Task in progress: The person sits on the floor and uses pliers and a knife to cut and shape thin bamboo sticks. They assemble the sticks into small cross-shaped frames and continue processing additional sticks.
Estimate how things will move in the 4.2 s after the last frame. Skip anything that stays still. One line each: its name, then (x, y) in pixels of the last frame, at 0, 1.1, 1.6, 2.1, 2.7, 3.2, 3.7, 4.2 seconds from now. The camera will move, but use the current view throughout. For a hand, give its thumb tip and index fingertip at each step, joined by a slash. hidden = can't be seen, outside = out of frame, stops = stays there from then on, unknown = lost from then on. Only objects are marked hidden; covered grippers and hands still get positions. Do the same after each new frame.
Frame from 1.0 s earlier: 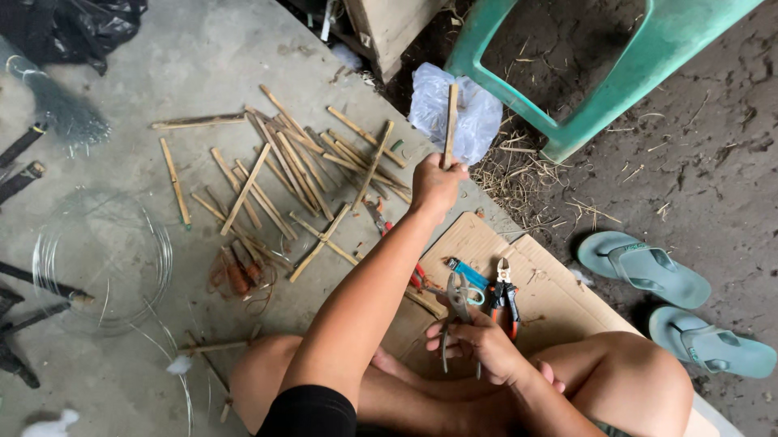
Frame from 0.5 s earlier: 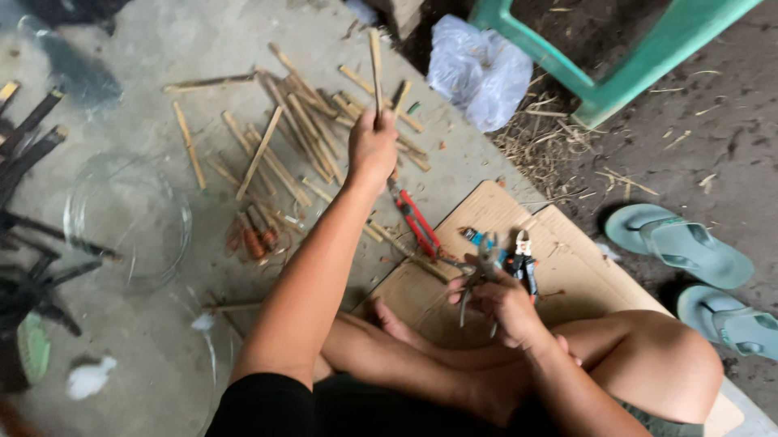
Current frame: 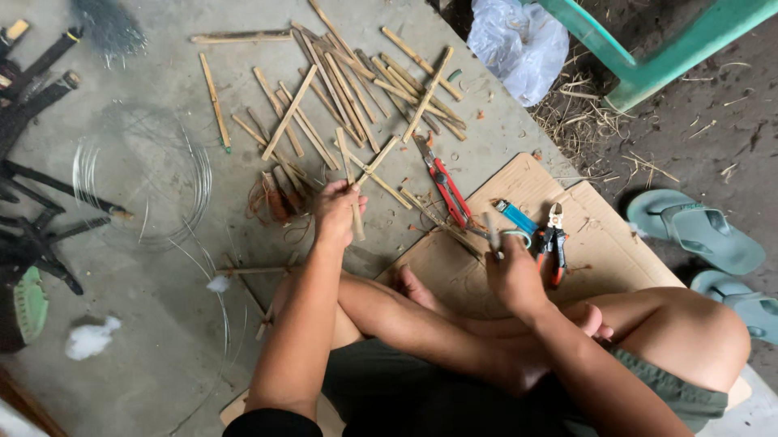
flat bamboo stick: (350, 186) (462, 204) (487, 197) (492, 198) (495, 195) (497, 197) (483, 197) (482, 194)
gray metal pliers: (495, 243) (540, 220) (533, 221) (511, 206) (531, 197) (513, 209) (550, 191) (509, 229)
left hand: (359, 189)/(355, 185) (436, 230)/(428, 232) (473, 209)/(475, 214) (481, 210)/(479, 218) (481, 211)/(478, 222) (481, 212)/(476, 222) (471, 209)/(471, 220) (466, 205)/(471, 213)
right hand: (491, 251)/(498, 238) (516, 238)/(524, 225) (541, 225)/(523, 226) (509, 229)/(524, 197) (513, 224)/(538, 192) (513, 223)/(532, 191) (530, 216)/(553, 190) (505, 220)/(518, 199)

